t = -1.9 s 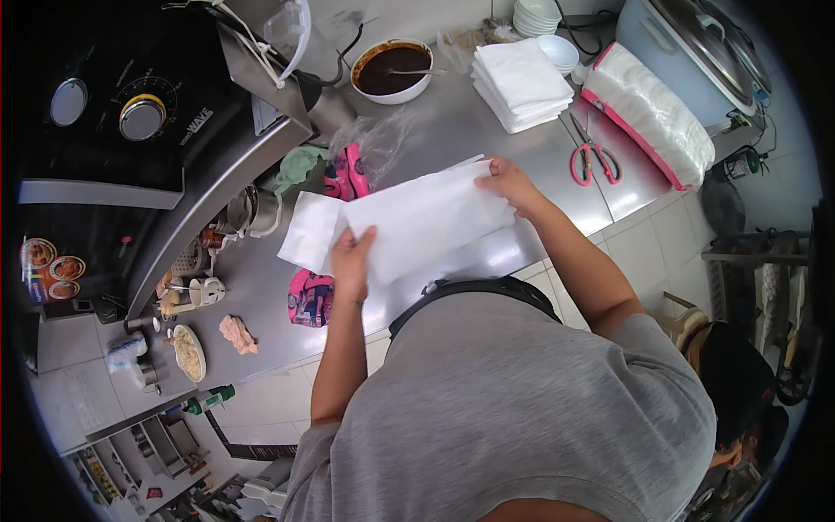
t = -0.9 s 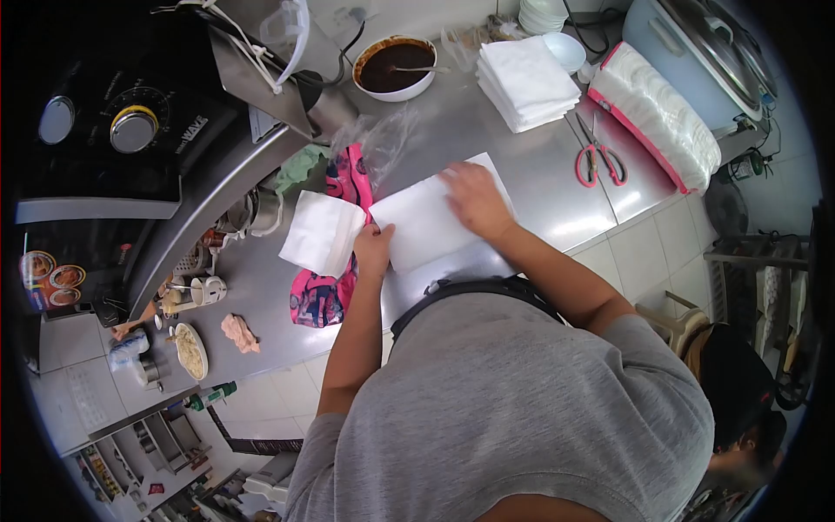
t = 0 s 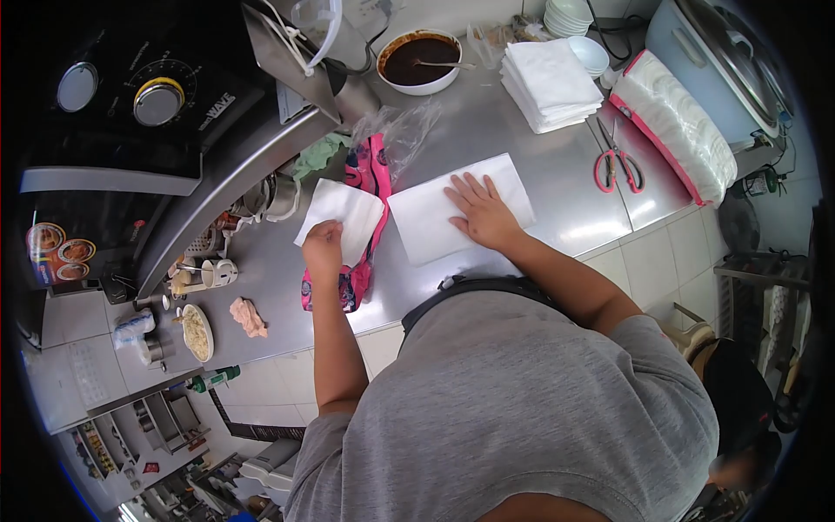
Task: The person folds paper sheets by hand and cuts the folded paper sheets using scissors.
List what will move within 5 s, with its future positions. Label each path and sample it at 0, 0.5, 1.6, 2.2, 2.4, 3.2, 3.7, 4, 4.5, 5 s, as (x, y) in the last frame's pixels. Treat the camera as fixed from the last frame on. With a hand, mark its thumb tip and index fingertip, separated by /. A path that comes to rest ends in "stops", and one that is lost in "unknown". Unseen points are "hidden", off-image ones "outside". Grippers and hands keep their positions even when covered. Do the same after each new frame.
white paper sheet: (343, 217) (343, 217) (412, 248) (461, 216) (462, 212) (462, 209) (457, 207) (460, 204) (464, 213) (464, 213)
left hand: (339, 225)/(336, 226) (344, 231)/(339, 230) (363, 220)/(369, 214) (403, 220)/(407, 217) (407, 216)/(408, 217) (401, 212)/(395, 226) (401, 212)/(396, 223) (398, 214)/(391, 210) (423, 227)/(417, 223) (461, 222)/(434, 189)

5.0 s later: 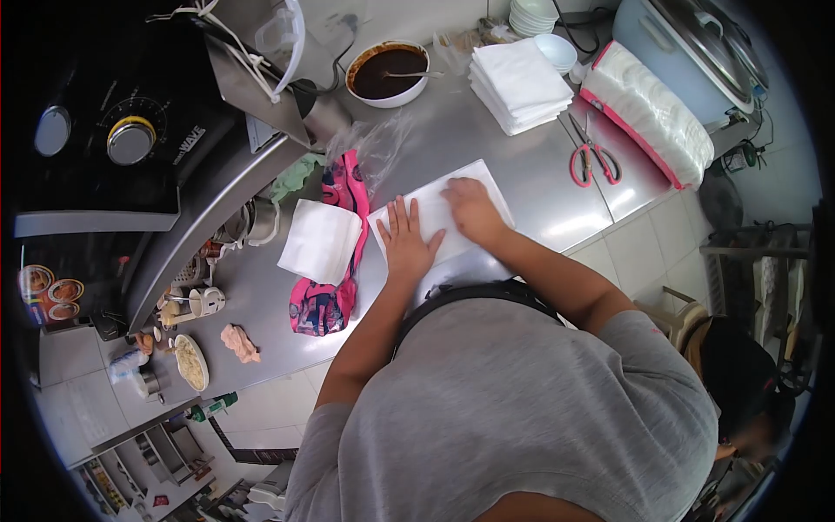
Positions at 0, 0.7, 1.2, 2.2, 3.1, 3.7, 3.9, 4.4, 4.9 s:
white paper sheet: hidden (321, 233) (322, 238) (326, 242) (412, 268) (447, 221) (444, 222) stops
left hand: (441, 231)/(412, 201) (335, 253)/(322, 242) (320, 251)/(317, 252) (303, 253)/(307, 253) (382, 248)/(396, 240) (391, 226)/(386, 240) (388, 223)/(382, 231) (384, 221)/(375, 223) (383, 220)/(374, 223)
right hand: (451, 211)/(440, 193) (440, 232)/(439, 194) (441, 233)/(439, 194) (441, 231)/(441, 191) (415, 248)/(411, 242) (498, 177)/(497, 173) (492, 191)/(496, 171) (498, 197)/(501, 167) (480, 192)/(476, 162)

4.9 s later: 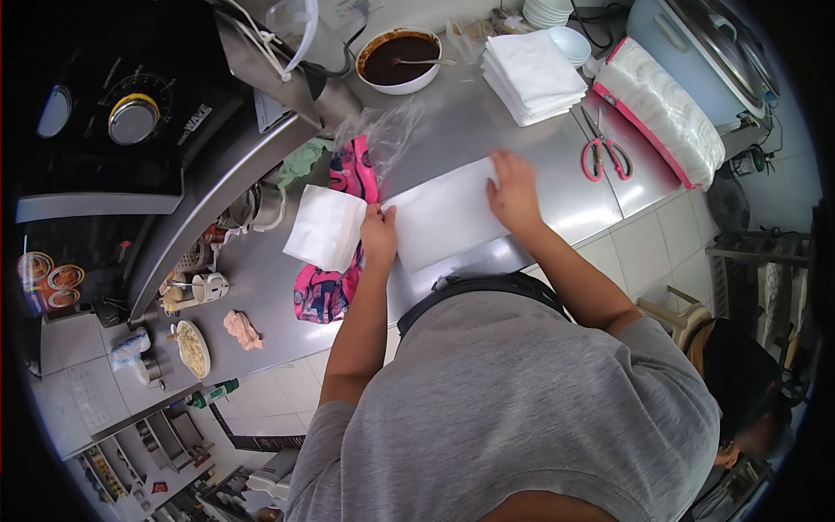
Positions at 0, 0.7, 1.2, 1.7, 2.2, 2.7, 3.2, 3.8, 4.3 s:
white paper sheet: hidden hidden (327, 228) (331, 223) (330, 224) (339, 218) (423, 244) (463, 217) (459, 212)
left hand: (392, 207)/(383, 210) (439, 203)/(422, 178) (429, 233)/(407, 205) (331, 233)/(325, 232) (319, 234)/(319, 235) (323, 231)/(327, 227) (401, 218)/(407, 206) (399, 208)/(398, 212) (390, 203)/(385, 204)
right hand: (491, 181)/(489, 151) (457, 212)/(464, 172) unknown

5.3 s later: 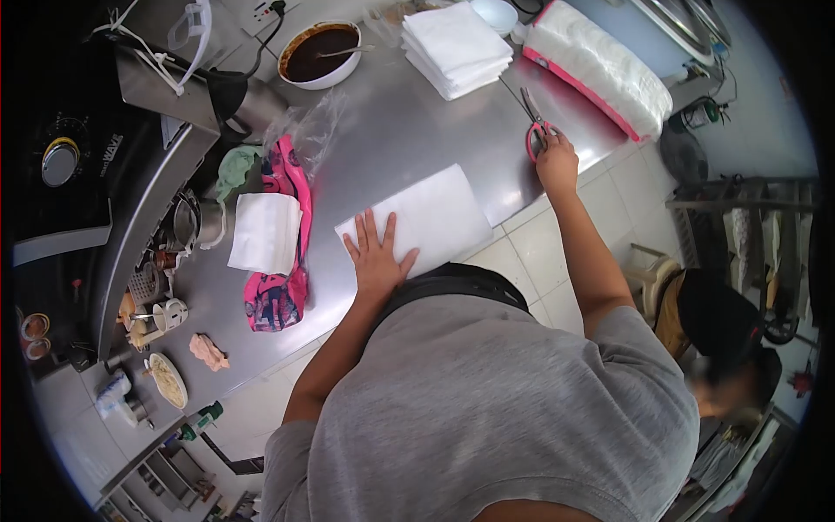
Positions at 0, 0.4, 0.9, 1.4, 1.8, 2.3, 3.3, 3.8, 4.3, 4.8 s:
stack of white paper sheets: (417, 222) (418, 234) (417, 234) (417, 236) (417, 237) (416, 238) (415, 238) (407, 277) (415, 331) (401, 360)
pink-handled scissors: (538, 127) (534, 192) (477, 310) (450, 290) (447, 286) (445, 286) (441, 279) (459, 307) (486, 338) (476, 368)
left hand: (415, 251)/(392, 215) (420, 266)/(391, 231) (425, 270)/(429, 270) (431, 266)/(430, 271) (433, 267)/(432, 270) (431, 265)/(431, 273) (432, 266)/(432, 270) (383, 257)/(344, 219) (397, 332)/(414, 290) (382, 362)/(393, 316)
right hand: (542, 147)/(547, 133) (544, 212)/(553, 183) (473, 320)/(469, 312) (442, 293)/(448, 298) (438, 292)/(444, 296) (437, 293)/(442, 294) (429, 282)/(439, 292) (450, 320)/(458, 319) (474, 364)/(464, 332) (466, 408)/(447, 356)

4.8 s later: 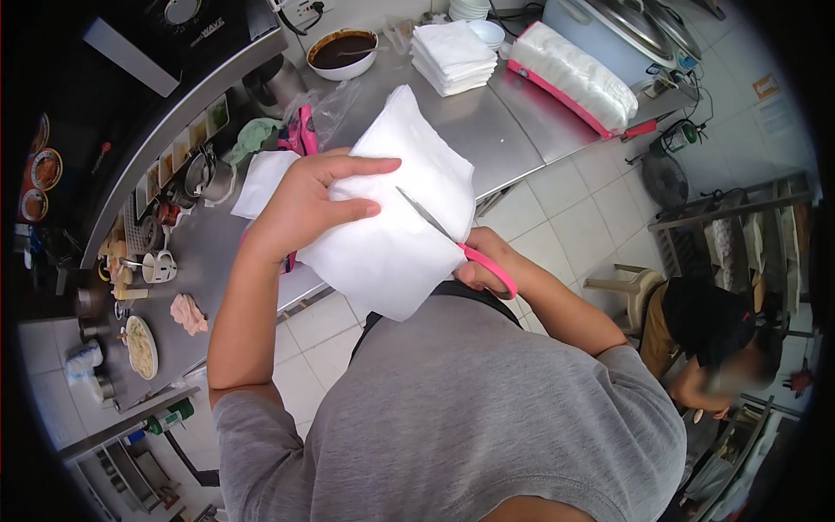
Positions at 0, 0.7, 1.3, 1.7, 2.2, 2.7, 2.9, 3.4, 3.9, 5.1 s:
stack of white paper sheets: (394, 209) (371, 230) (355, 244) (351, 255) (358, 247) (391, 194) (387, 180) (451, 122) (408, 176) (398, 163)
pink-handled scissors: (462, 247) (436, 260) (415, 266) (403, 270) (403, 271) (430, 213) (508, 166) (519, 122) stops
left hand: (376, 214)/(392, 166) (351, 240)/(368, 188) (348, 246)/(365, 195) (352, 256)/(373, 206) (363, 265)/(385, 205) (401, 202)/(419, 150) (399, 154)/(410, 113) (468, 110)/(474, 84) (376, 165)/(363, 156) (379, 168)/(361, 154)
right hand: (453, 271)/(434, 260) (418, 290)/(414, 267) (399, 298)/(394, 244) (393, 309)/(384, 265) (401, 309)/(382, 231) (423, 241)/(417, 215) (495, 186)/(497, 174) (522, 77)/(490, 41) (453, 65)/(430, 52) (403, 181)/(396, 136)

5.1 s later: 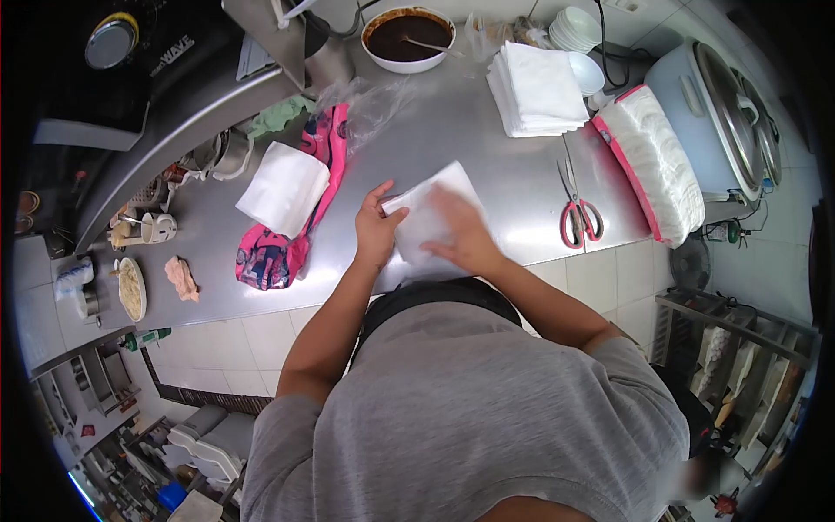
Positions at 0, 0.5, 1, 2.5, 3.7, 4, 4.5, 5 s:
stack of white paper sheets: (431, 215) (433, 192) (432, 200) (501, 158) (549, 81) stops
white paper sheet: hidden hidden (283, 183) (283, 183) (283, 183) (282, 184) (272, 194) (285, 238)
left hand: (408, 210)/(393, 184) (403, 196)/(402, 178) (418, 207)/(415, 186) (488, 161)/(477, 132) (353, 161)/(343, 146) (288, 205)/(281, 202) (277, 204)/(276, 207) (278, 237)/(308, 223)
right hand: (429, 244)/(438, 191) (453, 198)/(452, 178) (465, 185)/(443, 178) (534, 154)/(522, 133) (538, 179)/(533, 169) (482, 203)/(479, 192) (401, 253)/(401, 239) (367, 247)/(391, 200)

